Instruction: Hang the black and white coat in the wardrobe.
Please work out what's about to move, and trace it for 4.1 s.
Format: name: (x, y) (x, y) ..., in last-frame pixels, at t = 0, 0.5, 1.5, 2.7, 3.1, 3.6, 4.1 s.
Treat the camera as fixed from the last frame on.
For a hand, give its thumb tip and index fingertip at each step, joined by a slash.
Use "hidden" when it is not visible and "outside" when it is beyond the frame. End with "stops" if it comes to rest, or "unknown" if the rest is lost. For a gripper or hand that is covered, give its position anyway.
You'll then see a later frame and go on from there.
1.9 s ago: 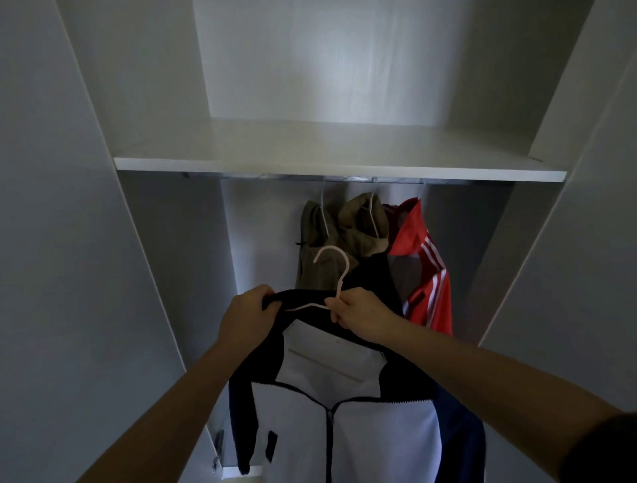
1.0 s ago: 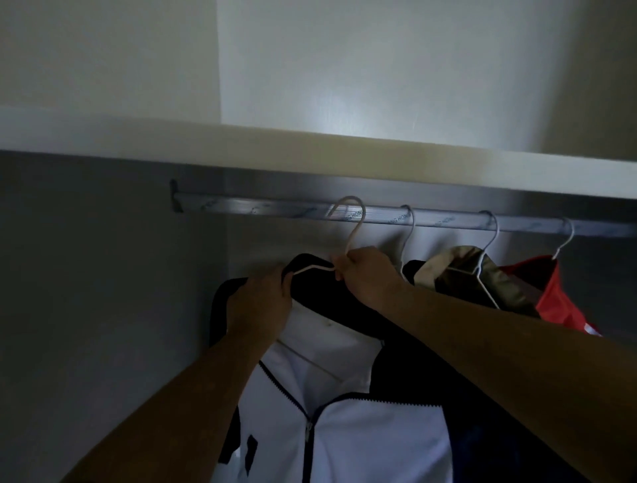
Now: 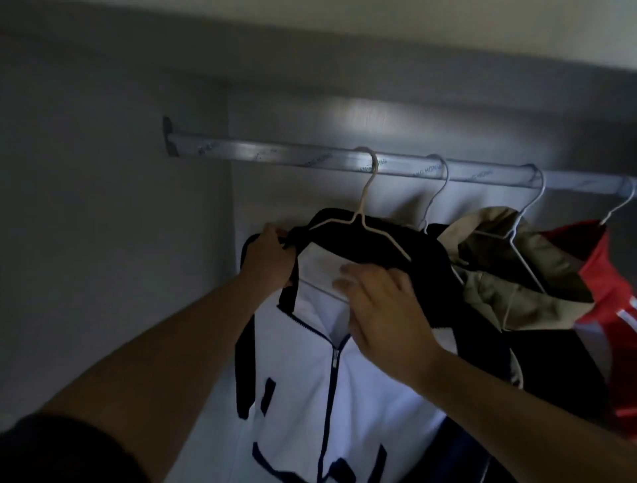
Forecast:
black and white coat on a hanger: (343, 364) (359, 356) (372, 370) (358, 373) (368, 373) (354, 386) (375, 391)
left hand: (292, 242)/(287, 234) (281, 245)/(278, 239) (326, 387)/(319, 397) (344, 305)/(347, 309) (381, 248)/(355, 247) (364, 252)/(355, 262) (367, 254)/(353, 258)
right hand: (356, 313)/(341, 285) (334, 345)/(332, 352) (330, 367)/(327, 380) (451, 309)/(443, 304) (409, 377)/(393, 370) (379, 401)/(366, 400) (433, 376)/(441, 404)

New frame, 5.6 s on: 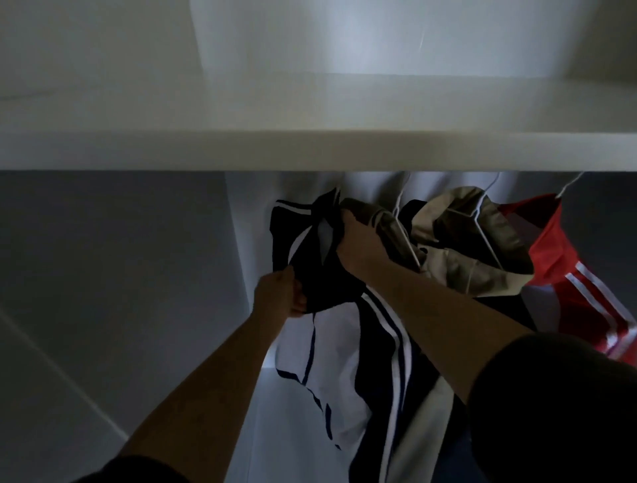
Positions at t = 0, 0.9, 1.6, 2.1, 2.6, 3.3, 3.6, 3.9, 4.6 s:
black and white coat on a hanger: (338, 344) (342, 325) (354, 327) (345, 321) (309, 313) (310, 340) (321, 341) (295, 348) (290, 323)
olive green jacket: (423, 398) (423, 398) (423, 398) (423, 398) (423, 398) (392, 342) (390, 352) (381, 354) (397, 334)
left hand: (294, 268)/(301, 286) (258, 250)/(254, 249) (270, 280)/(278, 292) (310, 234)/(309, 246) (262, 217)/(266, 224) (318, 265)/(290, 251) (307, 274)/(303, 285) (284, 278)/(274, 293) (418, 317)/(386, 293)
right hand: (345, 235)/(340, 218) (347, 228)/(330, 215) (352, 227)/(332, 212) (359, 223)/(365, 241) (321, 243)/(335, 257) (408, 264)/(421, 234) (392, 267)/(392, 246) (395, 260)/(399, 248) (552, 276)/(577, 244)

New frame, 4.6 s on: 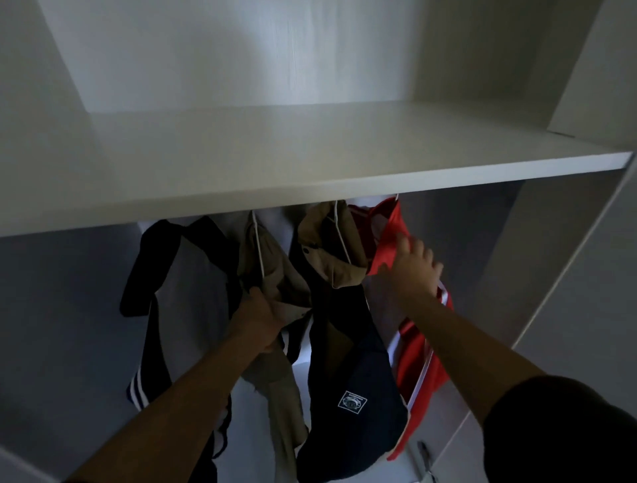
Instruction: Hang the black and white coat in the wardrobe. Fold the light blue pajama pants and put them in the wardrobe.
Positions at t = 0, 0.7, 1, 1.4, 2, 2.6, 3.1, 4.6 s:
olive green jacket: (274, 329) (281, 314) (281, 314) (281, 314) hidden hidden hidden hidden
left hand: (286, 312)/(264, 296) (311, 371)/(310, 344) (355, 482)/(363, 459) outside unknown
right hand: (386, 264)/(402, 236) (410, 346)/(422, 316) outside unknown

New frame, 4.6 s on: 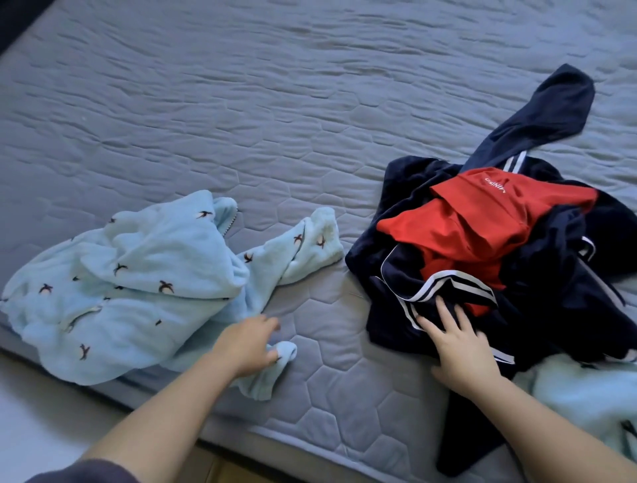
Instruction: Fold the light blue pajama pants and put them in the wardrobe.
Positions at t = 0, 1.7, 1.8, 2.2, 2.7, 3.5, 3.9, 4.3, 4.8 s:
navy and red jacket: (498, 259) (437, 259) (392, 245) (207, 221) (213, 240) (198, 221) stops
light blue pajama pants: (587, 398) (587, 398) (587, 398) (587, 398) (587, 398) (597, 428) outside hidden hidden
left hand: (278, 346)/(276, 330) (412, 290)/(429, 264) (357, 282)/(371, 256) (171, 224)/(183, 202) (197, 278)/(195, 234) (600, 451)/(586, 385) outside unknown

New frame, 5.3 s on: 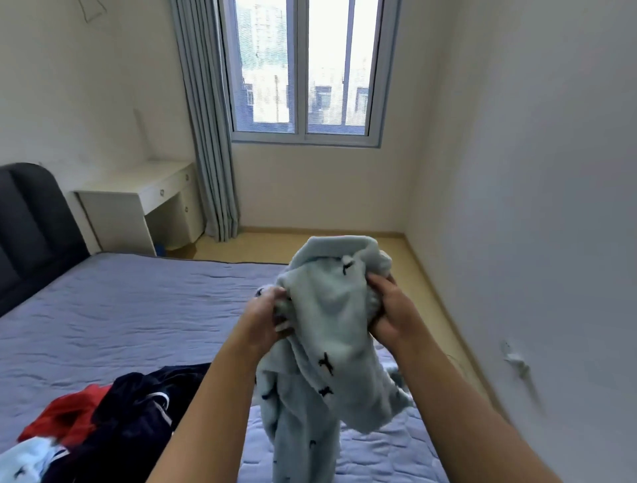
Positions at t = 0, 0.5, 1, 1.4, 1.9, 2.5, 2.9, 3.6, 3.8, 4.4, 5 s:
light blue pajama pants: (328, 344) (330, 364) (319, 362) (316, 350) (348, 324) (353, 285) (347, 298) (348, 256) (347, 263) (341, 237) (364, 229)
left hand: (288, 292)/(289, 289) (332, 277)/(324, 276) (336, 259)/(336, 253) (305, 199)/(308, 197) (268, 273)/(290, 264) (249, 198)/(228, 189) (249, 224)/(228, 225) (226, 121)/(227, 100) (220, 145)/(229, 145) (216, 51)/(231, 58) (236, 105)/(230, 98)
right hand: (361, 272)/(360, 262) (333, 261)/(335, 268) (335, 282)/(329, 243) (360, 376)/(356, 367) (453, 208)/(439, 222) (473, 183)/(482, 179) (448, 195)/(490, 197) (474, 142)/(470, 120) (479, 145)/(463, 147) (487, 109)/(490, 78) (494, 89)/(488, 81)

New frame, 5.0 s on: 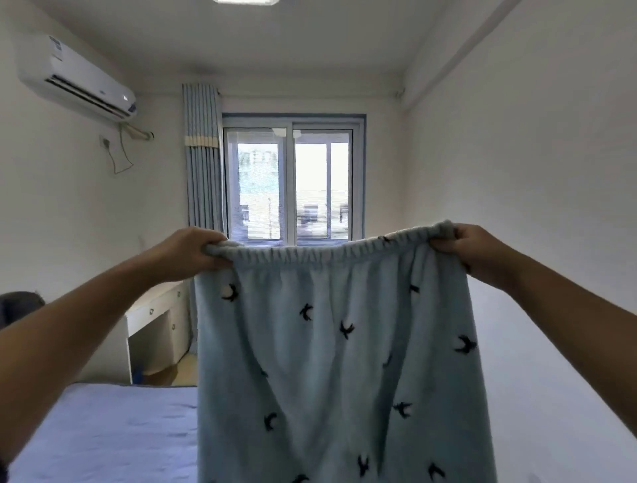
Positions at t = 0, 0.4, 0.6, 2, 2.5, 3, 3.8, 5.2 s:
light blue pajama pants: (338, 368) (335, 393) (330, 391) (340, 406) (362, 415) (382, 412) (373, 386) (309, 418)
left hand: (230, 265)/(225, 263) (231, 267)/(250, 267) (217, 276)/(238, 274) (312, 368)/(317, 353) (347, 392)/(353, 371) (349, 377)/(349, 382) (341, 350)/(352, 330) (253, 352)/(261, 339)
right hand: (428, 245)/(421, 240) (418, 283)/(411, 270) (420, 291)/(412, 283) (352, 331)/(355, 317) (381, 326)/(384, 321) (419, 342)/(427, 339) (406, 298)/(405, 291) (379, 358)/(366, 348)

